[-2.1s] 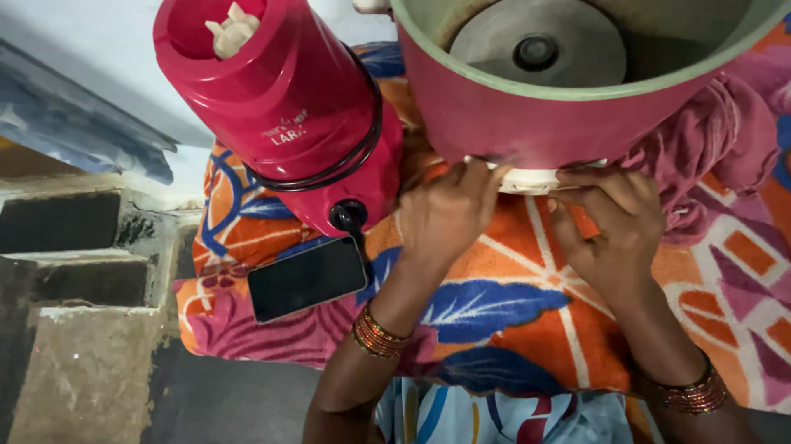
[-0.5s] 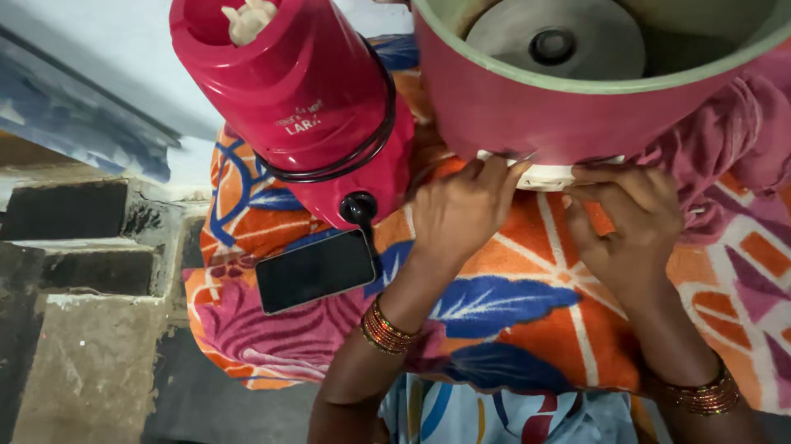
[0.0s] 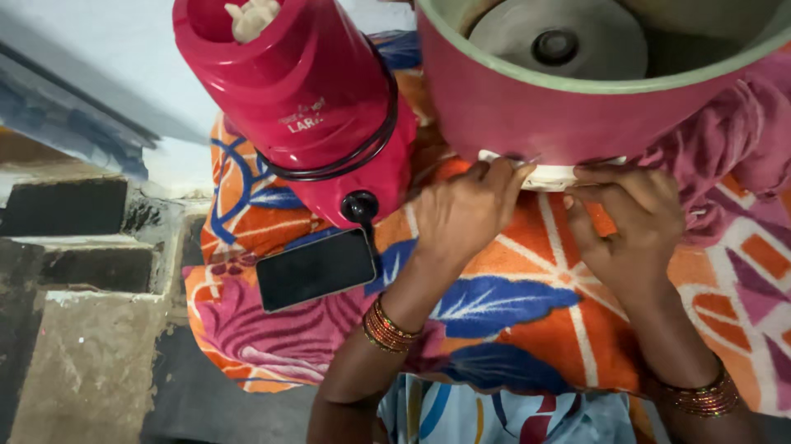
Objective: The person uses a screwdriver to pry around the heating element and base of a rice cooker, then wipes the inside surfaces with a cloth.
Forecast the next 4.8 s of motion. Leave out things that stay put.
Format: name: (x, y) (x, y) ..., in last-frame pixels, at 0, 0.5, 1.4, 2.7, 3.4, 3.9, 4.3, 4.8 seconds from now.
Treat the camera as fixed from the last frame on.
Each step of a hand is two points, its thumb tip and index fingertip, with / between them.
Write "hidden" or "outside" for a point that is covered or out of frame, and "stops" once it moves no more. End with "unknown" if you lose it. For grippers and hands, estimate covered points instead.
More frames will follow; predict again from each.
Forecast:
yellow-handled screwdriver: hidden hidden hidden (503, 150) (503, 150) (502, 150) (514, 169) (529, 194)
left hand: (527, 168)/(498, 179) (532, 167)/(508, 173) (520, 173)/(495, 179) (504, 154)/(479, 169) (519, 162)/(492, 171) (508, 152)/(483, 165) (508, 155)/(488, 160) (529, 191)/(531, 186)
right hand: (575, 197)/(580, 198) (579, 197)/(584, 198) (575, 200)/(578, 201) (577, 199)/(579, 197) (574, 198)/(579, 198) (580, 198)/(582, 200) (582, 197)/(586, 201) (517, 251)/(528, 239)

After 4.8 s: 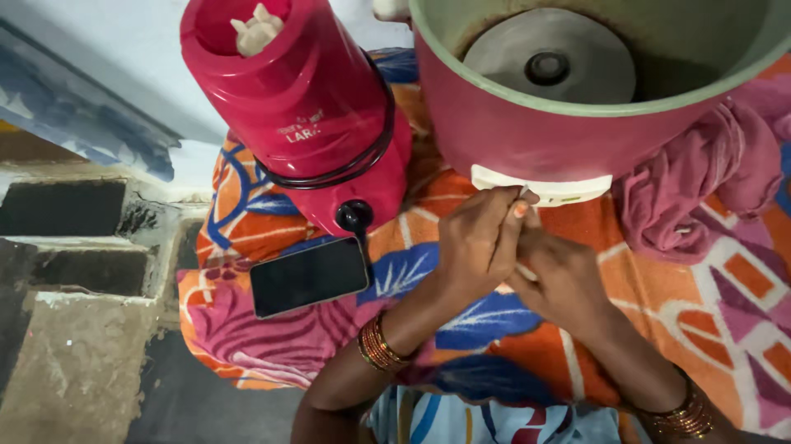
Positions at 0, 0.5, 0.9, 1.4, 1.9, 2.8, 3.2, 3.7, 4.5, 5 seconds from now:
yellow-handled screwdriver: (519, 203) (519, 236) (530, 233) (681, 173) (531, 267) (548, 264) stops
pink cloth: (695, 173) (695, 173) (695, 173) (695, 173) (695, 173) (677, 170) (623, 230) (609, 187) (628, 222) (597, 227)
left hand: (520, 201)/(523, 195) (516, 206)/(533, 206) (514, 200)/(526, 206) (519, 184)/(465, 131) (483, 167)/(464, 135) (476, 166)/(471, 161) (475, 166)/(469, 165) (479, 163)/(468, 168) (473, 170)/(468, 168) (464, 170)/(464, 163)
right hand: (508, 259)/(519, 247) (503, 258)/(524, 253) (511, 251)/(510, 217) (654, 193)/(652, 202) (535, 287)/(547, 256) (735, 161)/(754, 146) (516, 179)/(516, 164) (559, 147)/(551, 136) (511, 194)/(495, 167) (600, 199)/(608, 176)

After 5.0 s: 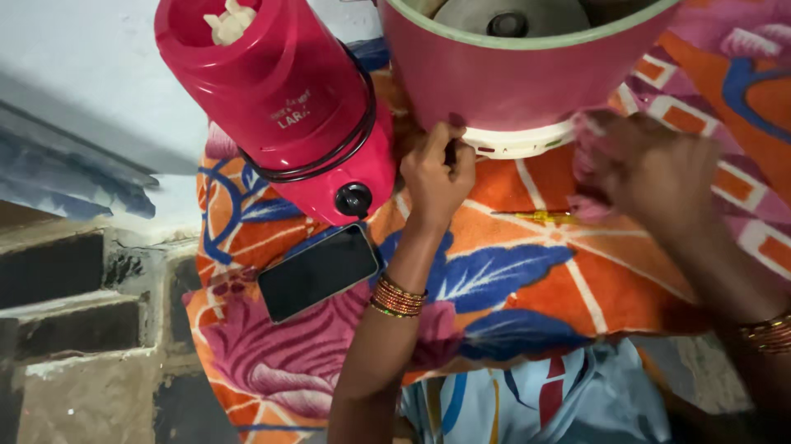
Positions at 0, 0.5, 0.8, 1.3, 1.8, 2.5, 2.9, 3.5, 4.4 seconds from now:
pink cloth: (591, 166) (590, 157) (598, 162) (618, 154) (630, 133) (607, 144) (622, 136) (618, 142) (625, 133)
right hand: (588, 141)/(590, 118) (586, 133)/(613, 117) (601, 138)/(616, 130) (616, 138)/(618, 122) (660, 64)/(680, 40) (599, 104)/(622, 91) (654, 67)/(672, 60) (610, 99)/(652, 68) (625, 76)/(653, 65)

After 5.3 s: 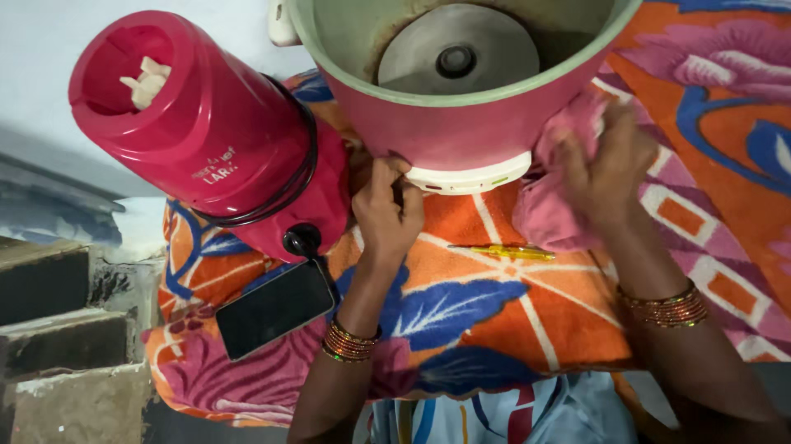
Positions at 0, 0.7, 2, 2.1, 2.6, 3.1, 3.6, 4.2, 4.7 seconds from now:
pink cloth: (554, 175) (549, 179) (535, 188) (545, 182) (536, 189) (557, 174) (543, 187) (533, 190) (553, 178)
right hand: (555, 136)/(588, 127) (552, 131)/(581, 121) (517, 152)/(547, 133) (539, 140)/(571, 123) (529, 148)/(561, 127) (588, 104)/(604, 107) (543, 144)/(576, 117) (532, 146)/(563, 128) (572, 116)/(598, 111)

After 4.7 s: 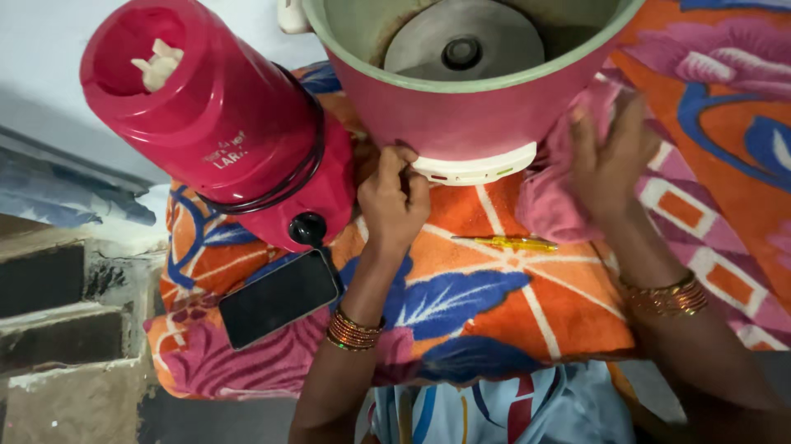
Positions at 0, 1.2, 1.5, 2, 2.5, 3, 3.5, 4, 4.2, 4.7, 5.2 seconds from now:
pink cloth: (559, 173) (563, 170) (546, 181) (545, 183) (564, 161) (585, 150) (554, 182) (567, 162) (558, 170) (582, 185) (583, 190)
right hand: (579, 111)/(605, 106) (580, 109)/(608, 102) (543, 138)/(575, 123) (537, 144)/(572, 123) (552, 101)/(592, 115) (589, 76)/(610, 79) (509, 156)/(532, 161) (572, 104)/(604, 85) (551, 122)/(583, 99) (470, 185)/(454, 172) (444, 191)/(436, 169)

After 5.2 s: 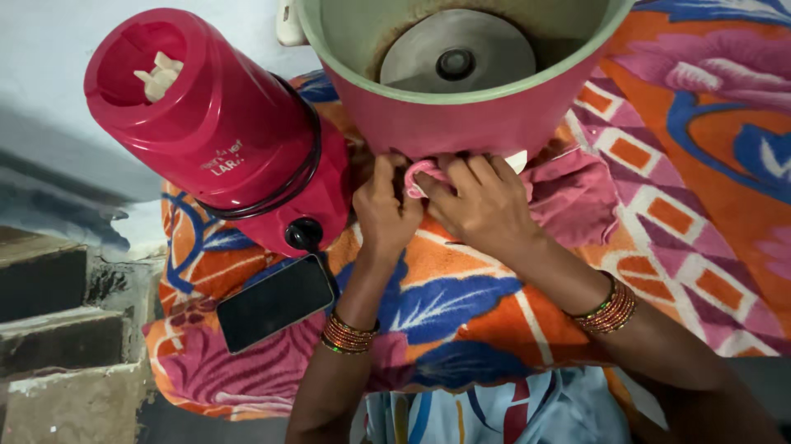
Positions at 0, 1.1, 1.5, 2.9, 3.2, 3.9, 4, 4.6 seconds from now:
yellow-handled screwdriver: hidden (505, 247) (509, 247) (455, 204) (402, 203) (352, 160) (362, 163) (396, 182)
left hand: (411, 181)/(401, 162) (500, 255)/(489, 237) (500, 255)/(491, 242) (452, 206)/(443, 196) (430, 185)/(431, 171) (389, 158)/(393, 153) (402, 162)/(402, 155) (432, 175)/(437, 166)
right hand: (434, 198)/(426, 176) (631, 105)/(627, 101) (573, 150)/(571, 147) (599, 109)/(619, 71) (578, 112)/(598, 82) (576, 122)/(584, 111) (566, 134)/(567, 127) (549, 151)/(551, 143)

